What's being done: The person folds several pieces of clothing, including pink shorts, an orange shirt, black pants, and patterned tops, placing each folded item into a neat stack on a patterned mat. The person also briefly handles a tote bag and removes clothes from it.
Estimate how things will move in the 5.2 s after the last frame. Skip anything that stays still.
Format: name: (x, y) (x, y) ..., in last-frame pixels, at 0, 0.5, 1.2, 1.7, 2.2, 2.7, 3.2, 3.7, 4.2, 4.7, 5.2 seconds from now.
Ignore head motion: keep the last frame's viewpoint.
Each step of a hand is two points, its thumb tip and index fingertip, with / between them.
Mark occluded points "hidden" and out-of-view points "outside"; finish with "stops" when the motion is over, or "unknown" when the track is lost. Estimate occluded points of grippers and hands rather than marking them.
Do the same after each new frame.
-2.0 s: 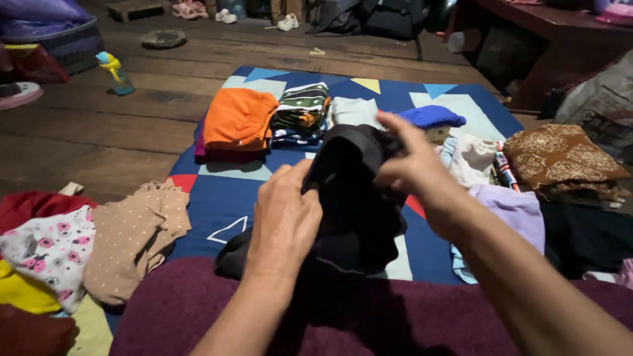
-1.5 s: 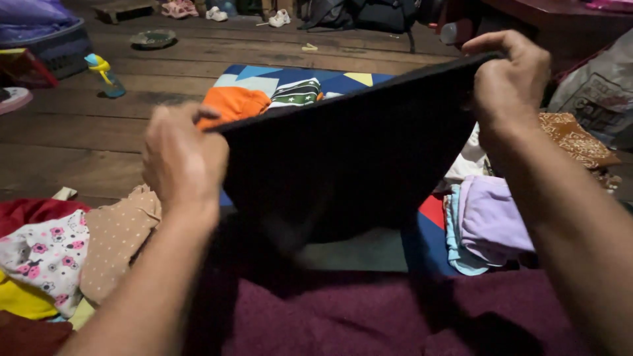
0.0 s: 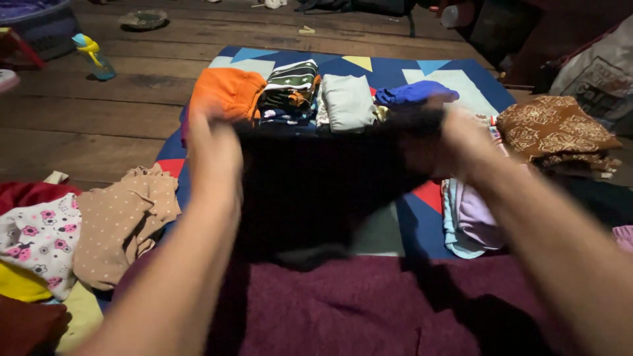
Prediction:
black shorts: (321, 183) (319, 190) (313, 190) (319, 190) (327, 203) (329, 213) (307, 190) (363, 188) (375, 212) (321, 227) (265, 166)
left hand: (221, 125)/(216, 99) (235, 228)/(238, 192) (238, 246)/(231, 205) (231, 224)/(234, 190) (256, 202)/(269, 198) (265, 183)/(281, 199) (365, 215)/(363, 202) (318, 219)/(325, 178) (385, 239)/(389, 236) (252, 188)/(231, 182) (296, 196)/(308, 190)
right hand: (418, 108)/(402, 119) (429, 223)/(420, 207) (454, 215)/(435, 190) (449, 216)/(435, 197) (434, 169)/(423, 186) (411, 165)/(420, 159) (332, 220)/(327, 217) (342, 183)/(332, 179) (334, 210)/(323, 211) (366, 155)/(345, 149) (355, 104)/(310, 87)

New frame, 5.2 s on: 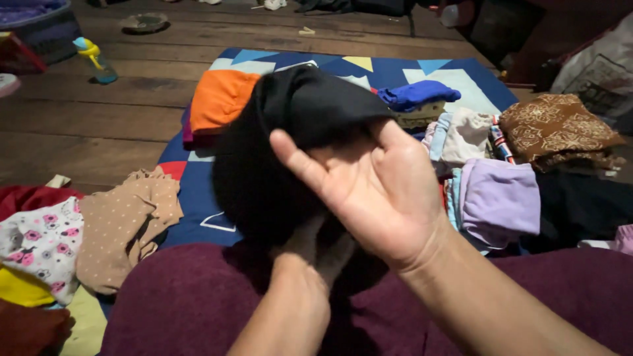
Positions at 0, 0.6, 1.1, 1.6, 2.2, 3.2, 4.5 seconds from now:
black shorts: (277, 163) (317, 243) (369, 239) (393, 207) (375, 230) (347, 242) (366, 183)
left hand: (305, 194)/(316, 189) (264, 194)/(267, 172) (395, 177)/(393, 113) (395, 227)/(376, 158) (369, 219)/(378, 210) (283, 170)/(296, 184) (301, 169)/(296, 145)
right hand: (369, 103)/(326, 85) (418, 198)/(403, 204) (406, 195)/(399, 156) (388, 183)/(362, 164) (364, 183)/(342, 183) (384, 176)/(368, 176) (494, 60)/(512, 7)

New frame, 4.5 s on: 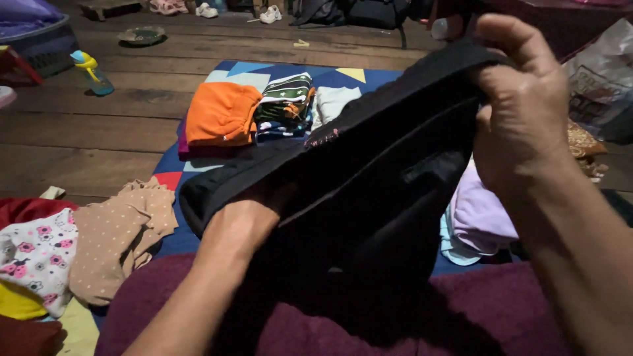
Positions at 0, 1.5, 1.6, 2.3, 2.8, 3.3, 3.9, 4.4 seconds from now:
black shorts: (356, 193) (320, 213) (315, 213) (290, 243) (298, 242) (295, 248) (286, 244) (289, 246)
left hand: (293, 179)/(288, 156) (242, 224)/(237, 224) (238, 218)/(239, 227) (233, 213)/(220, 207) (259, 258)/(249, 234) (252, 262)/(245, 231) (251, 264)/(242, 230) (247, 263)/(240, 229)
right hand: (473, 74)/(487, 25) (336, 254)/(328, 247) (350, 231)/(341, 221) (356, 241)/(349, 235) (374, 265)/(371, 257) (362, 261)/(366, 257) (361, 240)/(350, 241) (361, 233)/(348, 218)

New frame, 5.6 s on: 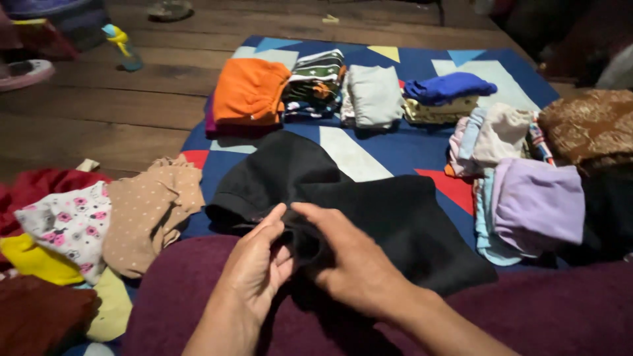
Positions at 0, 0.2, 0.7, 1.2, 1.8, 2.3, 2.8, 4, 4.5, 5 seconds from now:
black shorts: (361, 213) (332, 215) (375, 186) (343, 181) (350, 264) (410, 269) (417, 284) (387, 202) (383, 212) (382, 230)
left hand: (278, 224)/(282, 207) (268, 235)/(257, 205) (251, 194)/(251, 180) (230, 151)/(236, 134) (295, 206)/(302, 191) (353, 311)/(369, 308) (349, 326)/(372, 321) (274, 206)/(276, 181) (272, 209)/(273, 183) (260, 214)/(255, 189)
right hand: (315, 271)/(300, 211) (359, 215)/(336, 199) (479, 123)/(464, 95) (461, 180)/(434, 166) (385, 219)/(372, 207) (410, 211)/(399, 213) (376, 254)/(368, 250) (523, 91)/(491, 89) (508, 115)/(476, 106) (496, 122)/(498, 92)

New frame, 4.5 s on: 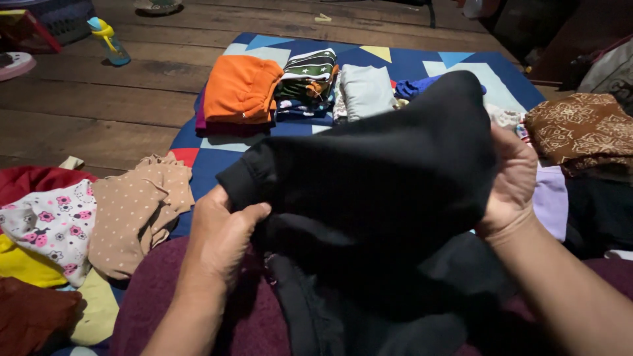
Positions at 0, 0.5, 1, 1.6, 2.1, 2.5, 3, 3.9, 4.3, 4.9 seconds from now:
black shorts: (376, 213) (375, 231) (348, 212) (346, 231) (335, 207) (351, 197) (348, 202) (333, 206) (326, 210) (410, 180)
left hand: (266, 209)/(267, 183) (253, 214)/(249, 188) (253, 202)/(236, 180) (233, 208)/(222, 213) (205, 193)/(200, 183) (227, 174)/(237, 148) (240, 170)/(237, 145) (211, 171)/(211, 169) (255, 175)/(194, 151) (341, 136)/(353, 44)
right hand: (497, 120)/(466, 111) (485, 126)/(488, 98) (490, 47)/(492, 28) (358, 346)/(308, 317) (412, 197)/(404, 183) (443, 179)/(412, 145) (415, 207)/(399, 179) (427, 220)/(444, 210) (410, 266)/(402, 245) (420, 100)/(409, 86)

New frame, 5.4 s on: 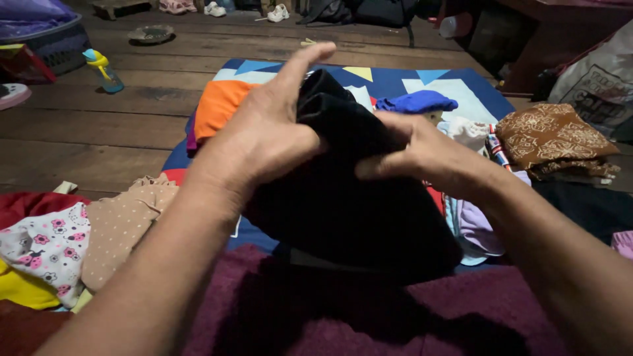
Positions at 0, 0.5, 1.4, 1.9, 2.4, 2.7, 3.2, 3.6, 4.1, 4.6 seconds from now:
black shorts: (346, 198) (334, 143) (326, 225) (330, 222) (328, 229) (324, 227) (327, 185) (323, 231) (322, 228) (319, 223)
left hand: (311, 140)/(325, 42) (280, 77)/(292, 59) (242, 249)/(232, 220) (235, 230)/(219, 215) (250, 254)/(216, 223) (255, 228)/(248, 228) (244, 209)/(220, 183) (249, 219)/(227, 221) (256, 204)/(256, 191) (269, 203)/(275, 175)
right hand: (365, 171)/(352, 128) (408, 134)/(404, 122) (415, 246)/(427, 239) (442, 240)/(439, 229) (414, 260)/(428, 250) (408, 223)/(405, 239) (434, 200)/(441, 206) (415, 236)/(420, 222) (382, 208)/(380, 185) (370, 197)/(359, 162)

